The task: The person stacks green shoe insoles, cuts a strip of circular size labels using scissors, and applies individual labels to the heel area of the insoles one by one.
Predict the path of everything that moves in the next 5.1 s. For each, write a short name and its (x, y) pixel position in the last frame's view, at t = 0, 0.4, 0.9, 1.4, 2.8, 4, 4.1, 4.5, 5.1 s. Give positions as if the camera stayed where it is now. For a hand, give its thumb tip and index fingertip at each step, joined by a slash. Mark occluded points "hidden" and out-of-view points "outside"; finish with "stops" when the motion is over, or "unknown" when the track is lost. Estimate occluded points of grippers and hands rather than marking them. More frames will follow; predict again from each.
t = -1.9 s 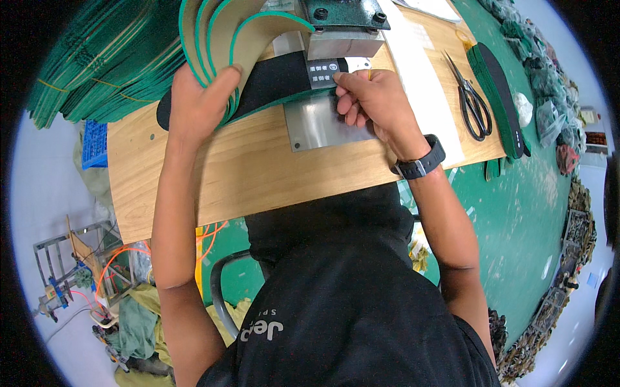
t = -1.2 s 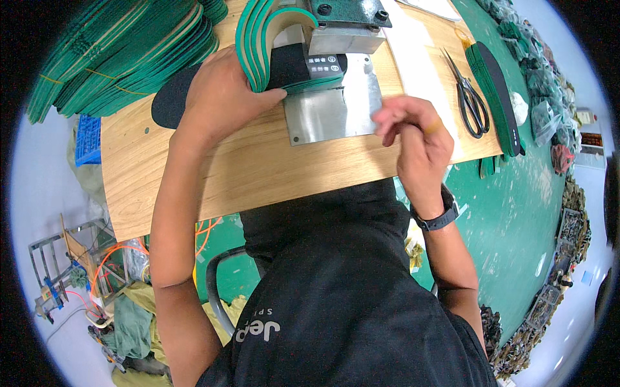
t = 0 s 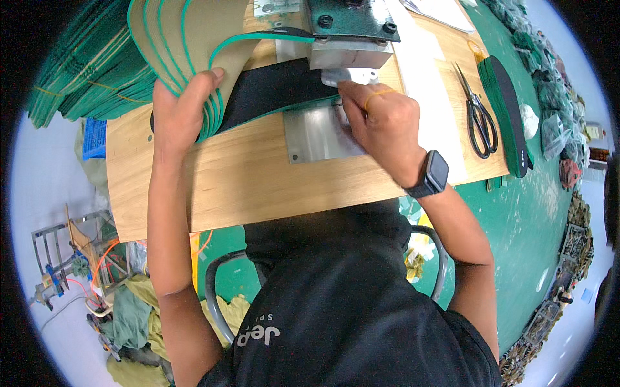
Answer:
stack of green and black insoles: (218, 77) (218, 89) (217, 91) (222, 79) (236, 96) (205, 76) (209, 75) (224, 81) (226, 85)
clear label strip: hidden hidden hidden hidden (353, 159) (334, 125) (337, 109) (339, 93) (327, 94)
yellow rubber band: (376, 96) (367, 103) (375, 111) (452, 145) (413, 168) (384, 135) (386, 118) (385, 100) (377, 97)
left hand: (212, 69)/(212, 69) (220, 75)/(222, 73) (223, 77)/(218, 62) (217, 75)/(217, 68) (333, 146)/(328, 129) (199, 61)/(198, 46) (206, 57)/(205, 43) (230, 66)/(228, 48) (231, 72)/(229, 58)
right hand: (353, 93)/(353, 88) (340, 105)/(335, 93) (347, 119)/(339, 92) (415, 129)/(421, 97) (365, 179)/(367, 158) (351, 138)/(345, 149) (356, 121)/(351, 137) (356, 102)/(355, 124) (345, 103)/(350, 126)

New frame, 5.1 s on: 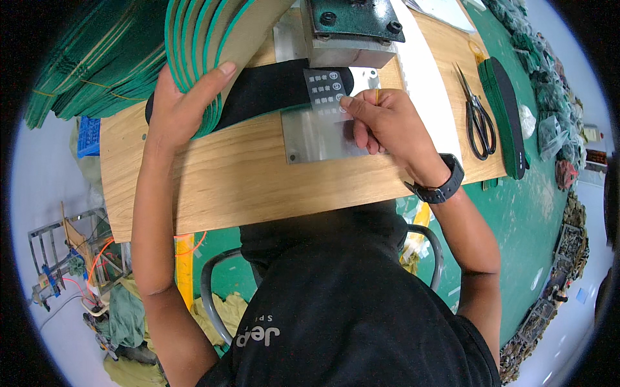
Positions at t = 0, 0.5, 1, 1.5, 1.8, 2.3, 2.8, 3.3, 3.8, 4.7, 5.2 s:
stack of green and black insoles: (223, 82) (224, 78) (226, 73) (265, 77) (269, 78) (207, 77) (219, 78) (253, 74) (249, 69) (203, 80) (205, 81)
clear label strip: (326, 93) (323, 93) (325, 96) (326, 101) (329, 98) (329, 86) (329, 85) (329, 95) (318, 121) (322, 83) (322, 85)
yellow rubber band: (377, 97) (375, 97) (376, 100) (377, 102) (380, 99) (379, 92) (379, 93) (378, 94) (381, 133) (374, 84) (381, 119)
left hand: (228, 68)/(226, 54) (235, 71)/(228, 56) (241, 75)/(231, 56) (269, 103)/(265, 30) (266, 106)/(269, 31) (212, 77)/(211, 61) (220, 80)/(214, 60) (266, 105)/(249, 38) (249, 93)/(244, 48) (204, 77)/(196, 66) (205, 77)/(197, 65)
right hand: (344, 102)/(349, 126) (340, 100)/(348, 124) (344, 105)/(347, 126) (346, 105)/(346, 123) (350, 106)/(345, 122) (349, 98)/(351, 118) (347, 93)/(350, 112) (347, 97)/(346, 111) (350, 140)/(346, 153) (340, 90)/(345, 110) (357, 123)/(348, 99)

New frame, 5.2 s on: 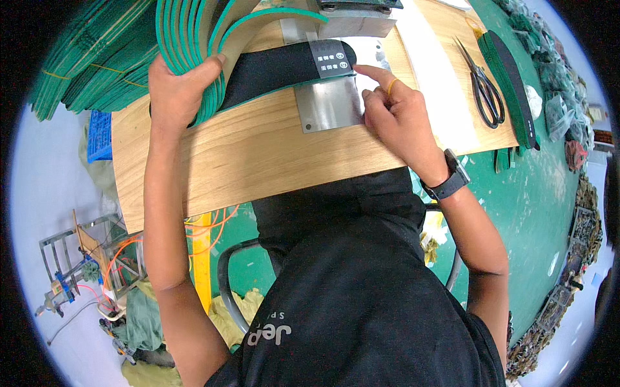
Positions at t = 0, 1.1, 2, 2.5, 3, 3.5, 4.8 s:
stack of green and black insoles: (218, 58) (218, 55) (227, 68) (265, 81) (266, 65) (206, 68) (219, 53)
clear label strip: (330, 58) (328, 56) (331, 76) (416, 84) (426, 86) (371, 75) (331, 58)
yellow rubber band: (390, 86) (417, 131) (365, 86) (492, 118) (483, 113) (435, 80) (374, 72)
left hand: (218, 55)/(209, 46) (221, 58)/(214, 51) (229, 83)/(220, 60) (265, 112)/(254, 37) (255, 96)/(254, 40) (206, 78)/(193, 63) (227, 69)/(214, 51)
right hand: (367, 92)/(357, 70) (385, 132)/(378, 102) (341, 103)/(344, 86) (451, 101)/(451, 96) (452, 98)/(445, 97) (401, 76)/(406, 76) (356, 87)/(341, 70)

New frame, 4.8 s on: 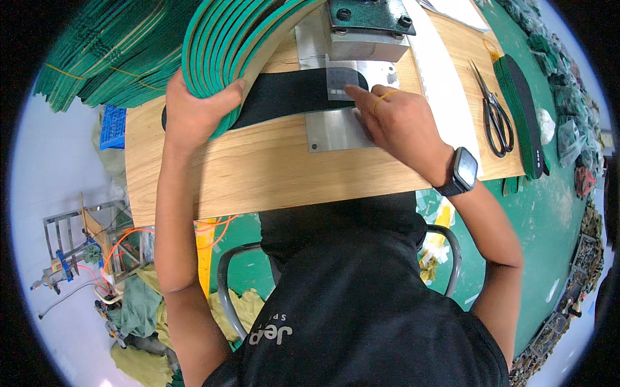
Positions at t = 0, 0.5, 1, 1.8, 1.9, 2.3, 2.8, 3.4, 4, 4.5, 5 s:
stack of green and black insoles: (232, 68) (234, 68) (232, 66) (226, 68) (225, 66) (232, 69) (249, 73) (251, 139) (243, 108) (240, 149) (177, 196)
stack of green and black insoles: (520, 113) (520, 113) (520, 113) (520, 113) (520, 113) (520, 113) (520, 113) (519, 111) (510, 111) (549, 122) (271, 200)
clear label strip: (342, 79) (344, 77) (341, 77) (339, 71) (339, 71) (339, 71) (339, 71) (281, 66) hidden hidden hidden
yellow rubber band: (384, 96) (379, 97) (376, 94) (390, 165) (394, 168) (399, 172) (404, 176) hidden hidden hidden hidden
left hand: (239, 84)/(227, 65) (236, 80)/(222, 64) (236, 80)/(223, 65) (234, 77)/(222, 65) (235, 78)/(222, 65) (244, 77)/(231, 55) (254, 90)/(242, 46) (227, 163)/(214, 115) (218, 147)/(214, 91) (191, 174)/(182, 130) (214, 190)/(200, 172)
right hand: (365, 109)/(351, 92) (364, 113)/(351, 94) (360, 111)/(347, 86) (362, 176)/(350, 147) (363, 179)/(351, 148) (365, 192)/(358, 160) (368, 197)/(365, 161) (528, 108)/(530, 110) (512, 113)/(520, 108) (551, 116)/(553, 113) (299, 304)/(229, 197)

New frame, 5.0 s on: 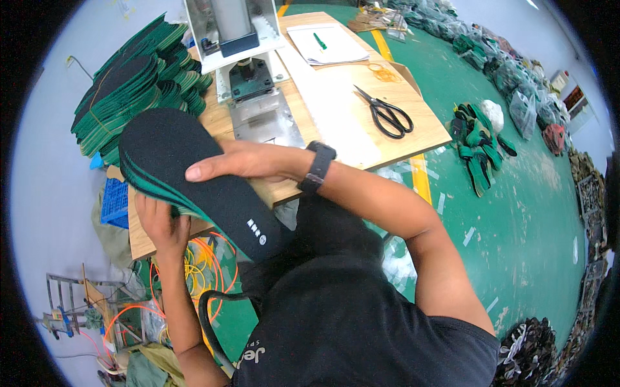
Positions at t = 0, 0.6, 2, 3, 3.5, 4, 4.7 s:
stack of green and black insoles: (160, 196) (164, 193) (211, 249) (277, 78) (282, 100) (427, 184) (426, 101)
stack of green and black insoles: (201, 182) (187, 215) (259, 300) (319, 143) (237, 137) (436, 219) (432, 111)
yellow rubber band: hidden (189, 154) (171, 177) (326, 179) (290, 180) (421, 219) hidden
left hand: (181, 200)/(172, 179) (175, 252)/(127, 207) (147, 172)/(148, 166) (287, 234)/(283, 215) (270, 189)/(241, 144) (381, 223)/(390, 188) (511, 142)/(509, 135)
right hand: (190, 177)/(180, 171) (205, 208)/(172, 164) (283, 283)/(208, 206) (317, 133)/(322, 101) (320, 176)/(346, 136) (439, 233)/(434, 210) (430, 54)/(433, 47)

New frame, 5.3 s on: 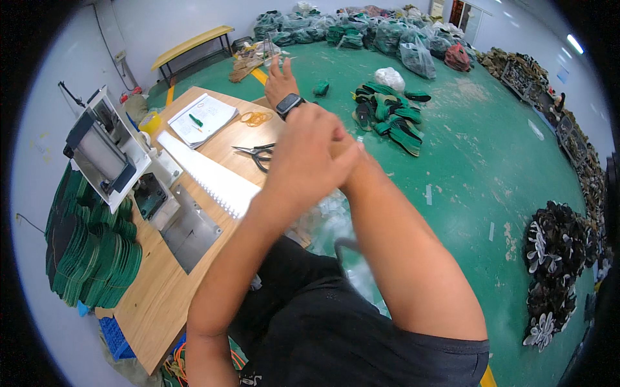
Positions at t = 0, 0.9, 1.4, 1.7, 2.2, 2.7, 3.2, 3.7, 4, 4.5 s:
banded bundle of green insoles: (66, 247) (66, 247) (66, 247) (68, 260) (90, 310) (136, 380) (142, 355) (147, 355) (147, 356) (151, 365)
left hand: (358, 147)/(347, 141) (304, 250)/(298, 249) (72, 315)/(71, 312) (81, 290)/(92, 281) (91, 335)/(84, 313) outside/(121, 380) (147, 362)/(138, 362) (148, 356)/(137, 361) (150, 357)/(130, 368) (126, 374)/(118, 371)
right hand: (272, 85)/(276, 76) (282, 91)/(279, 84) (97, 281)/(78, 259) (59, 261)/(55, 227) (96, 321)/(70, 277) (134, 342)/(100, 371) (159, 354)/(132, 327) (167, 358)/(146, 332) (162, 351)/(140, 328) (191, 339)/(158, 325)

